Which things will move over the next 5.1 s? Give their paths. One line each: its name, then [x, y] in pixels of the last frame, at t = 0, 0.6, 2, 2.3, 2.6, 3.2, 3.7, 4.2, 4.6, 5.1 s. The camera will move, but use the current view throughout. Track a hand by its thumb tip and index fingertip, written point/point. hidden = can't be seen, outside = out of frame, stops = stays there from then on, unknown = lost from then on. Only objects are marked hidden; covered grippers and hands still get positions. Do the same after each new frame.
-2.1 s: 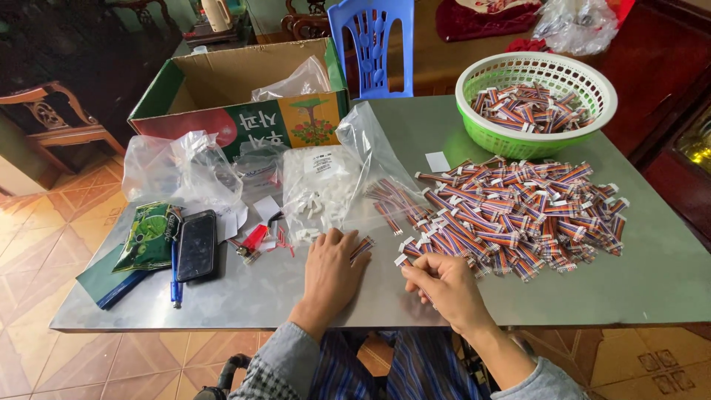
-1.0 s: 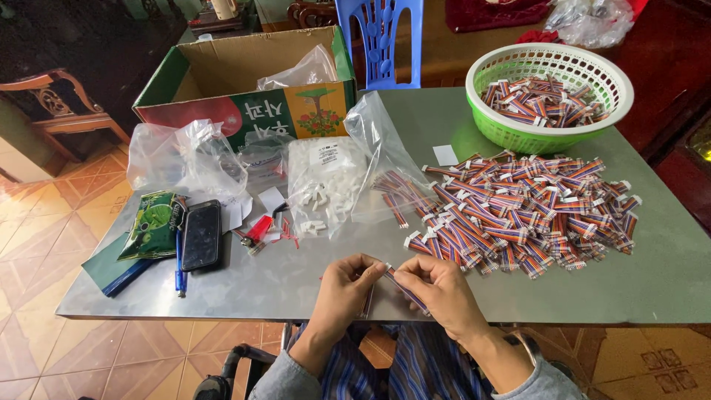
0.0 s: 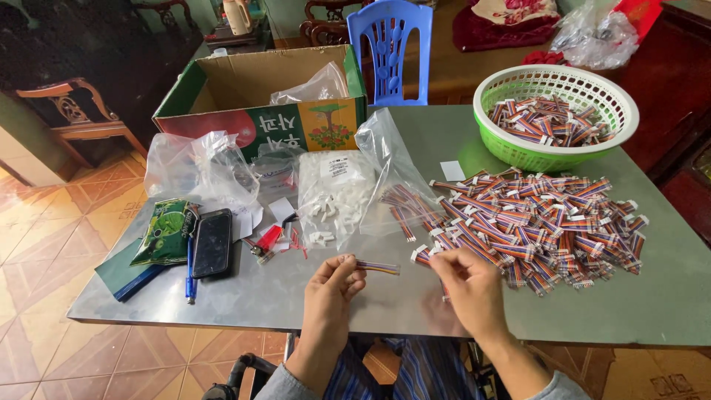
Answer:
striped ribbon cable: [374, 267] [397, 277] [391, 290] [399, 300] [392, 316] [400, 330] [393, 293] [400, 285] stops
left hand: [352, 259]/[350, 262] [397, 299]/[401, 304] [393, 313]/[393, 323] [400, 324]/[399, 333] [384, 295]/[383, 295] [396, 299]/[389, 309] [389, 282]/[384, 298] [336, 255]/[338, 255] [319, 248]/[325, 242] [336, 278]/[338, 266]
right hand: [434, 261]/[432, 271] [392, 295]/[393, 301] [382, 300]/[389, 313] [391, 293]/[404, 305] [383, 300]/[391, 314] [387, 311]/[407, 323] [392, 287]/[392, 303] [398, 287]/[398, 298] stops

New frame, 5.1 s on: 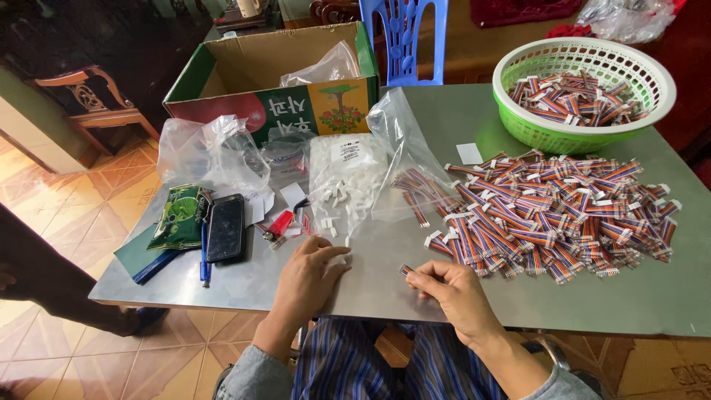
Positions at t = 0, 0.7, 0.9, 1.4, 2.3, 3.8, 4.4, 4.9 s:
small white connector: [343, 260] [389, 280] [389, 272] [388, 267] [391, 272] [397, 279] stops
left hand: [346, 264]/[348, 252] [394, 285]/[386, 276] [391, 275]/[390, 271] [382, 263]/[390, 259] [386, 268]/[397, 263] [390, 280]/[400, 273] stops

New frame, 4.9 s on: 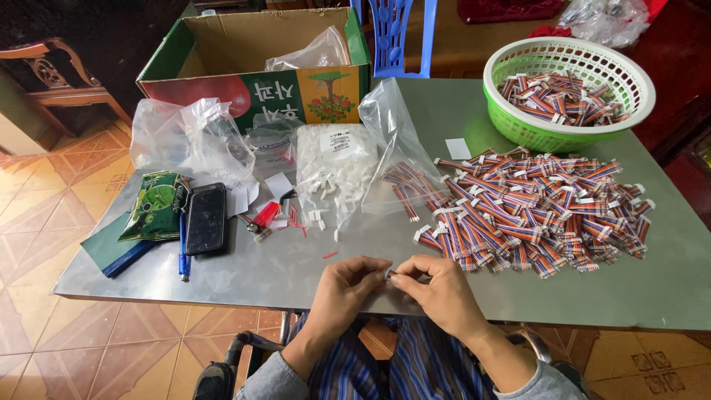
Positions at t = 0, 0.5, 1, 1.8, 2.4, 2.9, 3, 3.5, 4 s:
striped ribbon cable: [401, 276] [395, 277] [393, 276] [423, 253] [446, 237] [453, 236] [455, 236] [456, 236] [417, 267]
small white connector: [388, 273] [387, 276] hidden hidden [435, 231] [443, 231] [445, 231] [446, 231] [407, 262]
clear plastic bag of ribbon cables: [398, 151] [398, 151] [398, 151] [398, 151] [398, 151] [401, 137] [399, 132] [400, 154] [400, 154]
left hand: [385, 273]/[395, 269] [381, 265]/[383, 279] [382, 262]/[378, 283] [397, 254]/[394, 272] [403, 236]/[401, 230] [382, 141]/[386, 136] [381, 136]/[384, 131] [388, 140]/[378, 103] [396, 257]/[405, 279]
right hand: [393, 278]/[396, 287] [389, 274]/[390, 287] [386, 276]/[388, 284] [405, 263]/[413, 285] [438, 236]/[436, 240] [445, 237]/[446, 249] [446, 235]/[448, 245] [448, 237]/[450, 249] [410, 270]/[407, 273]

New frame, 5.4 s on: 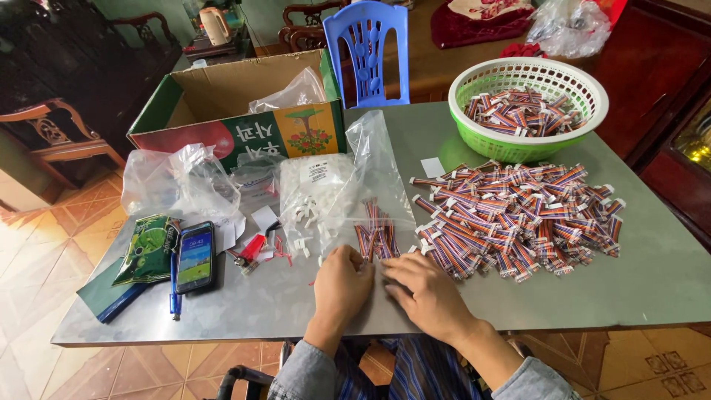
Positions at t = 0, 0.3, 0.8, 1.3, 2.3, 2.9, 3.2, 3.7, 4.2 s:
striped ribbon cable: [367, 248] [360, 249] [382, 291] [385, 302] [385, 325] [377, 301] [387, 284] [386, 289] [385, 293]
left hand: [364, 267]/[359, 268] [360, 270]/[358, 273] [383, 316]/[384, 325] [387, 326]/[386, 333] [380, 301]/[372, 306] [368, 290]/[363, 309] [366, 282]/[355, 278] [337, 271]/[335, 271] [368, 286]/[375, 280]
right hand: [387, 288]/[381, 265] [383, 282]/[386, 262] [374, 303]/[386, 313] [377, 297]/[388, 305] [371, 312]/[380, 323] [371, 300]/[371, 310] [386, 289]/[388, 300] [384, 290]/[396, 308] [382, 293]/[381, 302]

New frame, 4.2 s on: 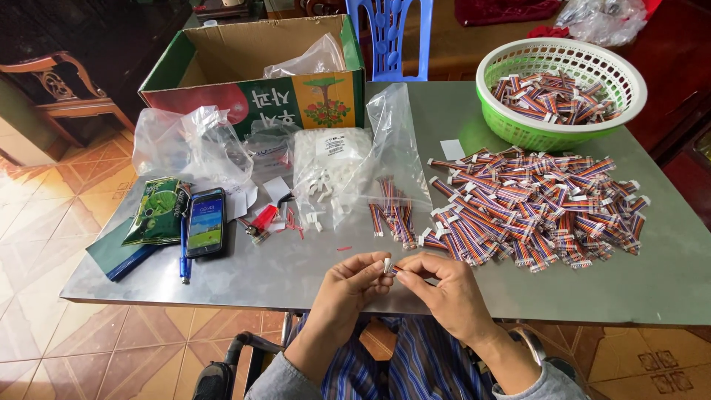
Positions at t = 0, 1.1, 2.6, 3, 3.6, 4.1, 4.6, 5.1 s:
left hand: [382, 264]/[389, 259] [387, 272]/[392, 267] [389, 273]/[396, 265] [390, 273]/[393, 267] [387, 275]/[392, 269] [389, 275]/[391, 268] [385, 275]/[389, 268] [384, 267]/[387, 278]
right hand: [399, 273]/[397, 282] [398, 276]/[406, 295] [400, 276]/[404, 286] [400, 274]/[402, 287] [394, 274]/[401, 287] [395, 280]/[401, 292] [391, 279]/[394, 288] [387, 279]/[387, 278]

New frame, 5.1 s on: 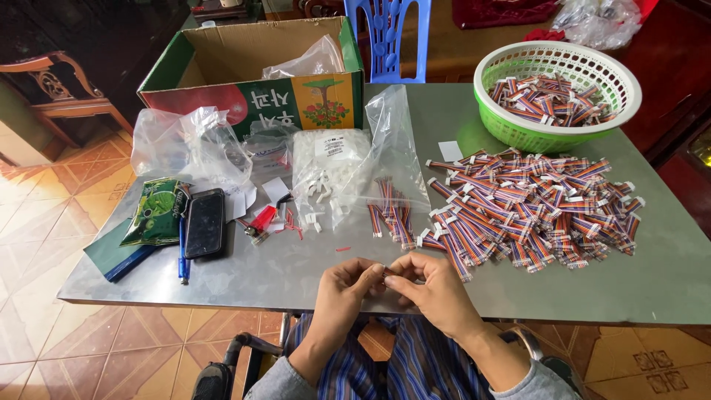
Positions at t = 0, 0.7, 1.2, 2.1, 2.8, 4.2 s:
striped ribbon cable: [392, 274] [391, 272] [408, 266] [438, 255] [432, 242] [450, 234]
striped ribbon cable: hidden hidden hidden [391, 212] [395, 237] [391, 301]
small white connector: hidden hidden hidden [427, 241] [425, 229] [453, 210]
left hand: [382, 267]/[386, 278] [382, 263]/[380, 283] [385, 265]/[383, 282] [413, 240]/[391, 238] [388, 255]/[383, 244] [388, 276]/[385, 282]
right hand: [386, 279]/[386, 278] [386, 275]/[389, 284] [386, 275]/[388, 289] [431, 250]/[433, 267] [413, 247]/[413, 242] [379, 287]/[394, 301]

